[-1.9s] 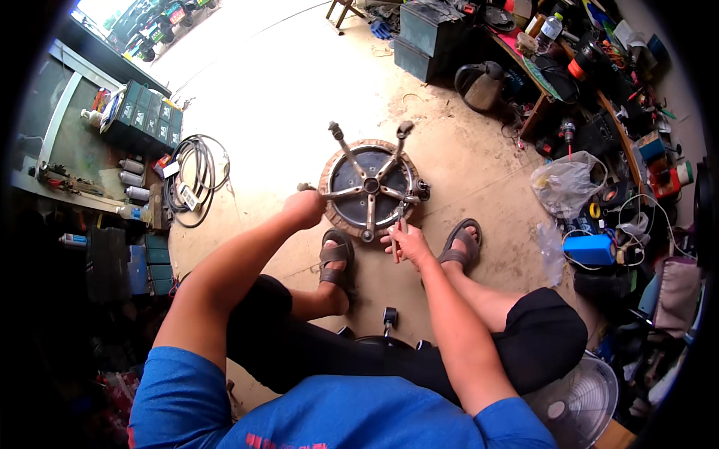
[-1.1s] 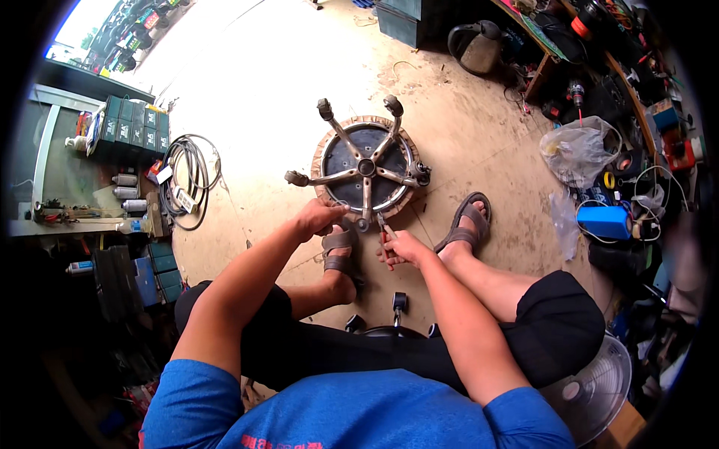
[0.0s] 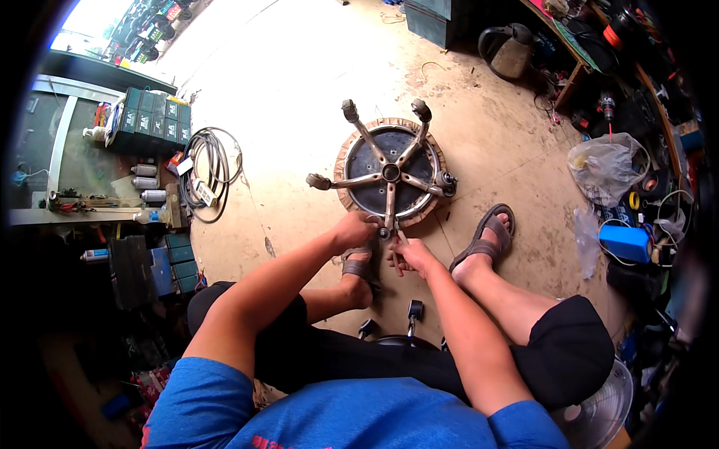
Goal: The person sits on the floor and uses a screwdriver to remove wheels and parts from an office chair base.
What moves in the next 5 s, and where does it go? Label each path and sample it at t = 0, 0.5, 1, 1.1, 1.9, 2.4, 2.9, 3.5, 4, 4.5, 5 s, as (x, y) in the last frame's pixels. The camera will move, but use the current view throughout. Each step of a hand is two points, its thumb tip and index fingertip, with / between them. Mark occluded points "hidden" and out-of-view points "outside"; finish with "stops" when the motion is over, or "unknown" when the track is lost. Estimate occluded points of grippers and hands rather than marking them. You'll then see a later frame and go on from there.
round stool with five-leg metal caster base: (390, 173) (392, 173) (391, 173) (391, 173) (393, 174) (395, 175) (394, 172) (406, 178) stops
red-handled pliers: (397, 245) (394, 245) (395, 241) (397, 240) (402, 234) (401, 235) (409, 238) (411, 241) (411, 243) (415, 252) (411, 248)
left hand: (377, 226)/(382, 229) (382, 229)/(382, 235) (389, 242)/(380, 240) (389, 242)/(378, 240) (389, 244)/(377, 238) (388, 243)/(380, 239) (384, 242)/(378, 240) (381, 245)/(377, 242) (380, 244)/(376, 241) (378, 248)/(373, 236) (368, 199)/(375, 200)
right hand: (392, 245)/(390, 248) (394, 238)/(388, 248) (387, 243)/(388, 252) (388, 244)/(389, 253) (393, 247)/(401, 253) (392, 248)/(400, 254) (404, 248)/(409, 250) (402, 255)/(413, 257) (404, 257)/(411, 264) (407, 256)/(407, 267) (404, 259)/(404, 263)

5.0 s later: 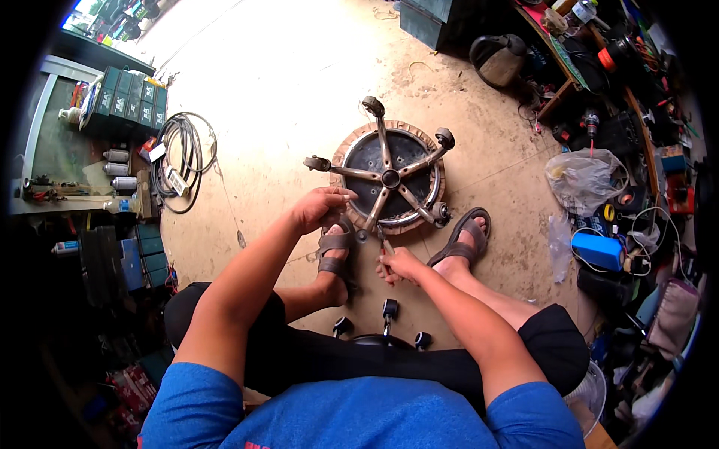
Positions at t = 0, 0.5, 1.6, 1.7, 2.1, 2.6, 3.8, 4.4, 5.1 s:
red-handled pliers: (386, 247) (379, 243) (382, 236) (381, 237) (377, 229) (384, 237) (377, 253) (380, 245) (379, 233)
left hand: (349, 197)/(356, 198) (357, 212)/(356, 217) (371, 236)/(362, 237) (371, 237)/(361, 238) (371, 236)/(362, 237) (367, 212)/(364, 210) (361, 220)/(357, 221) (363, 213)/(357, 215) (364, 213)/(362, 213)
right hand: (380, 258)/(379, 261) (383, 252)/(373, 255) (374, 236)/(377, 245) (376, 235)/(376, 242) (375, 228)/(376, 237) (375, 236)/(378, 244) (369, 254)/(368, 258) (373, 246)/(370, 248) (378, 230)/(381, 245)

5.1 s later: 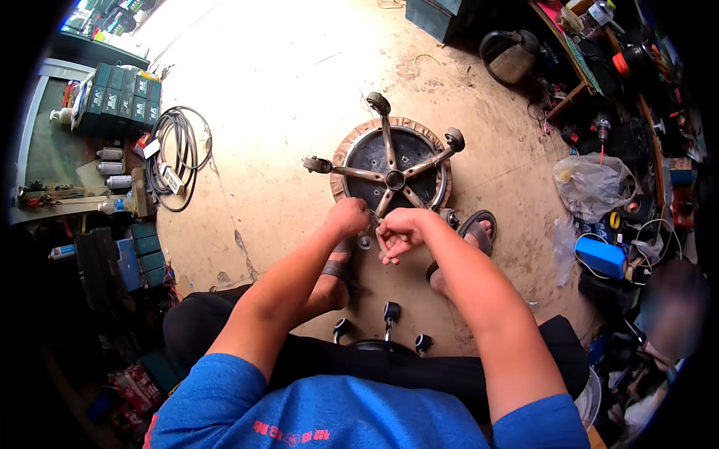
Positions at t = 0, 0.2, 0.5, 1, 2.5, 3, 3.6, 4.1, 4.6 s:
red-handled pliers: (381, 237) (386, 234) (382, 236) (377, 230) (379, 234) (379, 223) (378, 228) (377, 221) (384, 227)
left hand: (365, 215)/(362, 214) (370, 214)/(367, 214) (360, 219)/(358, 226) (377, 249)/(366, 259) (370, 233)/(362, 248) (372, 232)/(364, 247) (371, 241)/(363, 255) (370, 228)/(361, 243) (375, 227)/(367, 244)
right hand: (380, 233)/(383, 249) (383, 234)/(388, 247) (376, 235)/(377, 244) (375, 241)/(378, 249) (378, 233)/(376, 240) (373, 234)/(376, 237) (374, 236)/(383, 243) (374, 235)/(380, 238) (381, 231)/(392, 231)

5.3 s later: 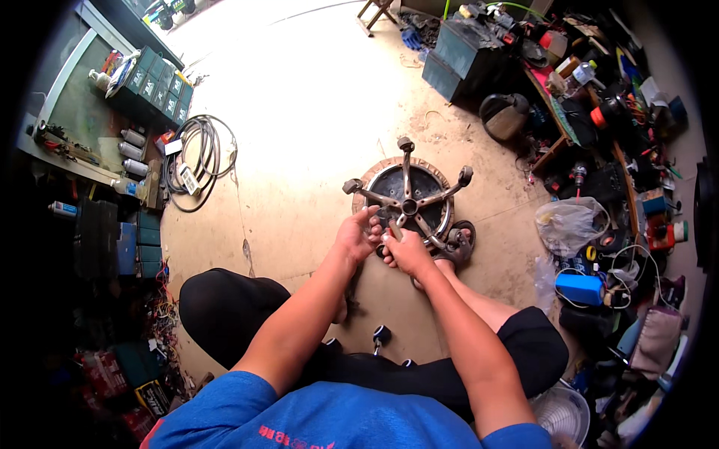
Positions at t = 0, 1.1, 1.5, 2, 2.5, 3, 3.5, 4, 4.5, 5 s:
round stool with five-leg metal caster base: (409, 207) (409, 210) (410, 208) (412, 211) (412, 209) (396, 220) stops
red-handled pliers: (394, 230) (404, 248) (428, 240) (435, 238) (470, 229) (409, 261) (386, 262) (382, 285) stops
left hand: (368, 209)/(378, 209) (389, 203)/(400, 209) (397, 204)/(404, 202) (403, 212)/(416, 219) (386, 226)/(394, 227) (379, 224)/(378, 213) (365, 223)/(365, 231) stops
right hand: (386, 237)/(386, 242) (413, 264)/(415, 257) (407, 245)/(410, 242) (420, 241)/(423, 238) (458, 233)/(461, 233) (405, 263)/(404, 259) (382, 261)/(380, 261) (380, 286)/(378, 284) (379, 286)/(375, 286) (382, 281)/(376, 282)

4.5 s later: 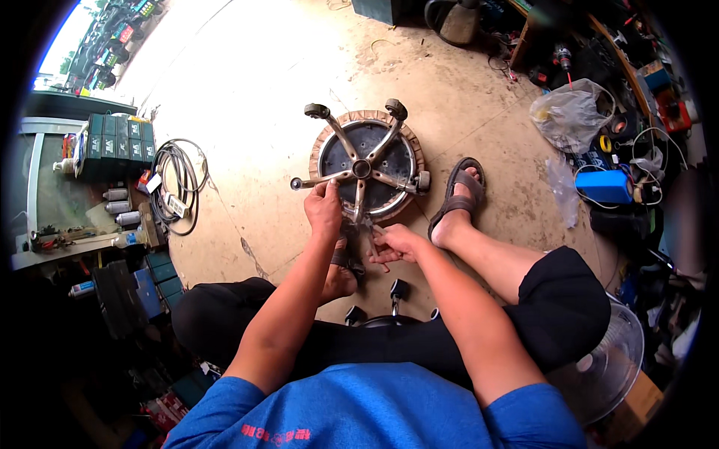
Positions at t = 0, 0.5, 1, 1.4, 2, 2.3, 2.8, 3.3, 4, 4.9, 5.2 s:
red-handled pliers: (374, 239) (373, 237) (372, 232) (373, 229) (377, 224) (381, 226) (378, 223) (392, 217) (382, 231) (384, 228) (382, 217)
left hand: (333, 180)/(338, 186) (332, 184)/(336, 190) (334, 185)/(337, 192) (336, 186)/(339, 191) (331, 192)/(336, 199) (339, 184)/(340, 189) (340, 169)/(336, 169) (346, 182)/(350, 179) (350, 181)/(346, 179) stops
right hand: (375, 241)/(372, 242) (376, 235)/(369, 238) (375, 228)/(369, 225) (377, 223)/(368, 223) (376, 228)/(375, 229) (377, 236)/(381, 232) (378, 236)/(381, 233) (403, 222)/(399, 213) (382, 237)/(380, 239) (383, 240)/(386, 242) (395, 232)/(400, 233)

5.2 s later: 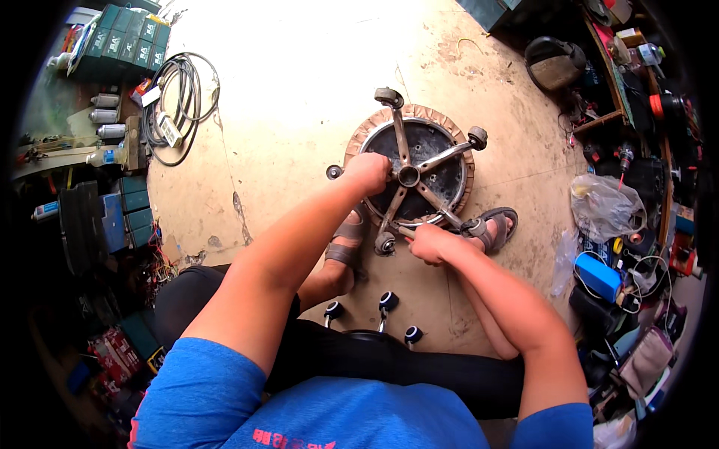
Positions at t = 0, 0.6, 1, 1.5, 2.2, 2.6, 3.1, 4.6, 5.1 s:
red-handled pliers: (406, 232) (403, 225) (412, 233) (408, 243) (409, 241) (409, 237) (406, 235) (404, 251) (406, 245)
right hand: (415, 253)/(418, 255) (419, 228)/(423, 227) (412, 242)/(421, 238) (400, 240)/(401, 242) (420, 233)/(399, 235) (415, 229)/(400, 235) (404, 253)/(403, 256) (407, 245)/(399, 238) (402, 243)/(398, 245)

